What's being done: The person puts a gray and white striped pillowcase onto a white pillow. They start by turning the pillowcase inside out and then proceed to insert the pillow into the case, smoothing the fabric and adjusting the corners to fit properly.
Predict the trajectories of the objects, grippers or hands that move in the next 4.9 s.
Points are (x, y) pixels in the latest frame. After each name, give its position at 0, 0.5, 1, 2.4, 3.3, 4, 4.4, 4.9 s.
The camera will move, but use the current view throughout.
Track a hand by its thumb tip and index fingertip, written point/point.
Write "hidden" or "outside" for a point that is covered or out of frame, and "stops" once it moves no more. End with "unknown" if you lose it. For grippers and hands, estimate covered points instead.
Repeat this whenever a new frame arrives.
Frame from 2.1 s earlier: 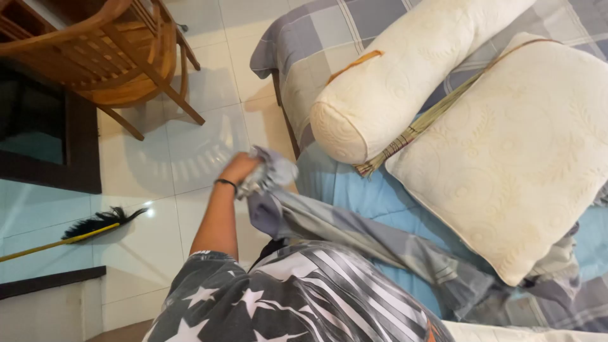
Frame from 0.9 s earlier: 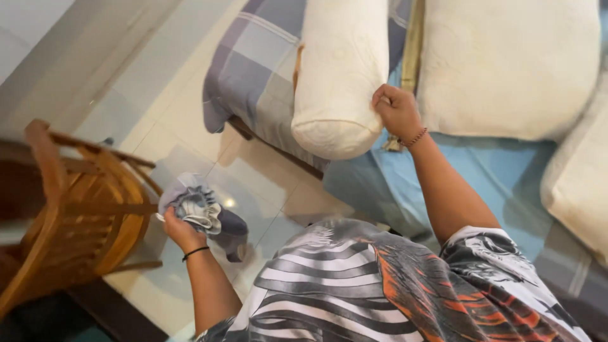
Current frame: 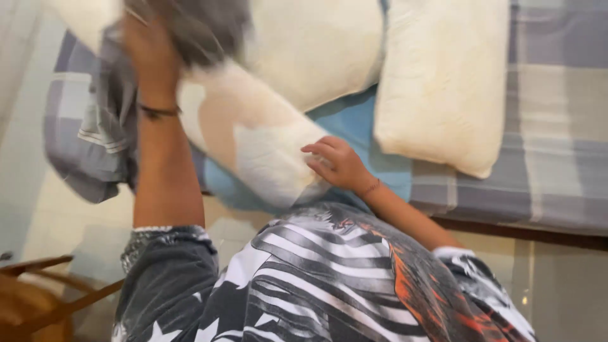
gray striped pillowcase: (370, 57) (370, 57) (370, 57) (458, 42) (322, 125) (330, 139) (316, 151) (320, 167)
white rectangular pillow: (442, 81) (468, 60) hidden (508, 209) stops
gray drawstring bolster cover: (128, 81) (130, 84) (125, 88) (122, 237) stops
white cylindrical bolster: (214, 105) (225, 256) stops
left hand: (157, 25)/(144, 11) (206, 94)/(191, 81) (199, 108)/(167, 88) (345, 22)/outside (217, 190)/(225, 178) (329, 175)/(317, 163) (355, 150)/(349, 149) (374, 178)/(375, 179)
right hand: (314, 165)/(310, 152) (527, 102)/(539, 78) unknown

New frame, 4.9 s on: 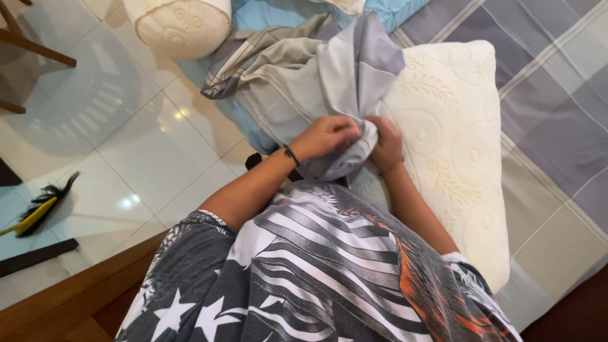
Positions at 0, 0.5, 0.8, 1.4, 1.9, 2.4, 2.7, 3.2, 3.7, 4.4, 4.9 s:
gray striped pillowcase: (313, 85) (357, 108) (405, 106) (410, 99) (415, 114) (416, 120) (416, 124) (384, 127) (356, 126) (369, 97) (355, 92)
left hand: (352, 128)/(351, 130) (265, 85)/(241, 58) (280, 98)/(280, 63) (374, 130)/(379, 114) (335, 105)/(342, 105) (334, 120)/(351, 115) (333, 131)/(344, 109) (315, 107)/(332, 98) (330, 91)/(344, 84) (342, 66)/(363, 78) (290, 20)/(329, 27)
right hand: (362, 132)/(368, 118) (469, 150)/(476, 141) (572, 140)/(584, 129) (357, 157)/(358, 144) (367, 160)/(368, 139) (408, 168)/(403, 151) (403, 155)/(404, 140) (385, 157)/(394, 133) (403, 127)/(403, 117) (367, 124)/(367, 100) (379, 115)/(380, 105)

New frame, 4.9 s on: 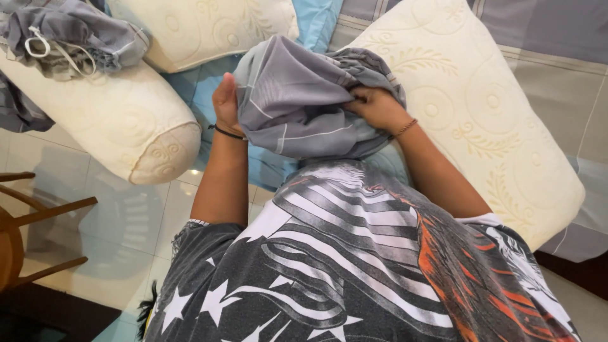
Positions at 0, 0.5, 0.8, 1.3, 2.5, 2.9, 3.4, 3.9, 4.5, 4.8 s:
gray striped pillowcase: (313, 100) (347, 88) (337, 98) (339, 102) (313, 99) (339, 119) (343, 114) (332, 103) (272, 111) (299, 105)
white rectangular pillow: (465, 123) (465, 123) (465, 123) (465, 123) (465, 123) (465, 123) (465, 123) (465, 123) (493, 95) (540, 110)
left hand: (226, 74)/(261, 62) (317, 94)/(314, 86) (344, 115)/(340, 108) (286, 82)/(288, 71) (175, 58)/(192, 68) (322, 96)/(312, 72) (332, 98)/(331, 85) (296, 80)/(297, 76) (210, 62)/(211, 57) (304, 66)/(306, 63)
right hand: (347, 107)/(345, 98) (426, 68)/(405, 45) (390, 114)/(374, 93) (419, 113)/(416, 108) (408, 60)/(405, 52) (342, 77)/(348, 70) (358, 72)/(353, 68) (424, 77)/(434, 58) (561, 99)/(568, 104) (443, 102)/(448, 88)

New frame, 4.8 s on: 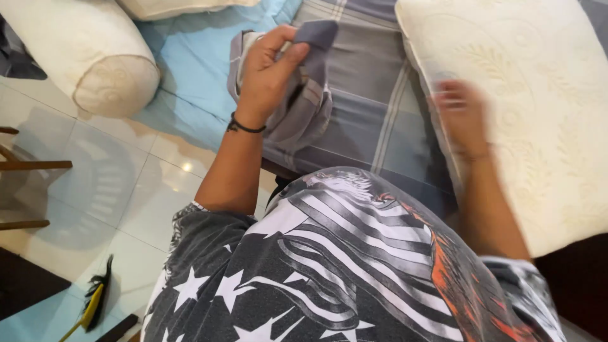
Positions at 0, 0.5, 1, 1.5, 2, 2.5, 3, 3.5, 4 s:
gray striped pillowcase: (296, 90) (282, 61) (327, 79) (370, 68) (317, 86) (325, 95) (354, 102) (349, 101) (351, 96)
left hand: (305, 49)/(307, 46) outside (171, 32)/(174, 35) outside (313, 106)/(306, 87) (315, 145)/(312, 142) (286, 132)/(271, 129) (294, 138)/(301, 126) (306, 134)/(308, 128)
right hand: (439, 101)/(445, 88) (463, 75)/(453, 66) (431, 189)/(433, 178) (544, 159)/(540, 141) (343, 170)/(345, 169) (422, 96)/(427, 93) (445, 91)/(452, 85) (454, 106)/(458, 92) (448, 88)/(449, 83)

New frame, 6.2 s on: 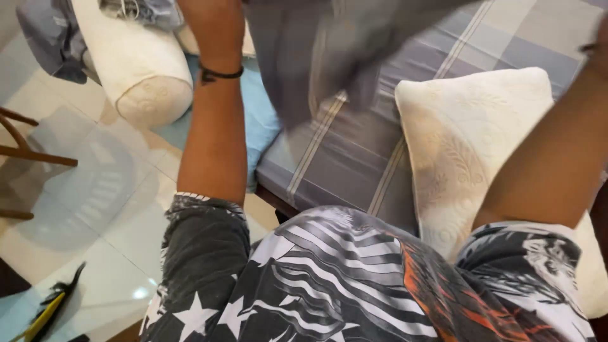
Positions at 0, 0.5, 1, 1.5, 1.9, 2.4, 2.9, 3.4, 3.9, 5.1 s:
gray striped pillowcase: (328, 43) (311, 104) (308, 120) (312, 127) (316, 113) (278, 29) (295, 79) (311, 85) (316, 75) (309, 69)
white rectangular pillow: (485, 157) (485, 157) (485, 157) (485, 157) (485, 157) (485, 157) (485, 157) (469, 151) (438, 180) (414, 185)
left hand: (237, 10)/(231, 10) (254, 156)/(268, 142) (254, 164)/(259, 155) (255, 164)/(262, 153) (244, 157)/(252, 143) unknown

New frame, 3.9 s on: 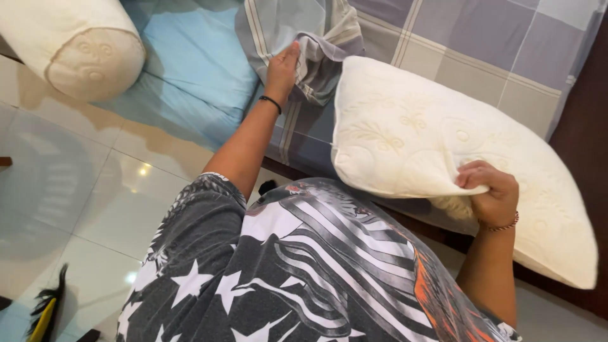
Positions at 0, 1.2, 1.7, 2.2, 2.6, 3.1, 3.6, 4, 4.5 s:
gray striped pillowcase: (304, 43) (295, 37) (299, 29) (296, 52) (290, 44) (272, 30) (279, 26) (271, 37) (281, 56)
white rectangular pillow: (461, 157) (431, 163) (407, 136) (408, 135) (388, 135) (410, 119) (400, 135) (424, 169) (435, 158)
left hand: (296, 46)/(307, 51) (311, 56)/(318, 67) (296, 91)/(303, 89) (315, 130)/(325, 120) (290, 123)/(274, 103) (279, 128)/(271, 118) (305, 47)/(306, 31) (333, 30)/(333, 23) (348, 78)/(347, 64)
right hand: (460, 186)/(464, 190) (449, 139)/(448, 142) (360, 146)/(357, 140) (303, 122)/(306, 107) (370, 93)/(361, 87) (430, 69)/(448, 79) (424, 45)/(432, 47) (328, 148)/(324, 103) (346, 94)/(351, 80)

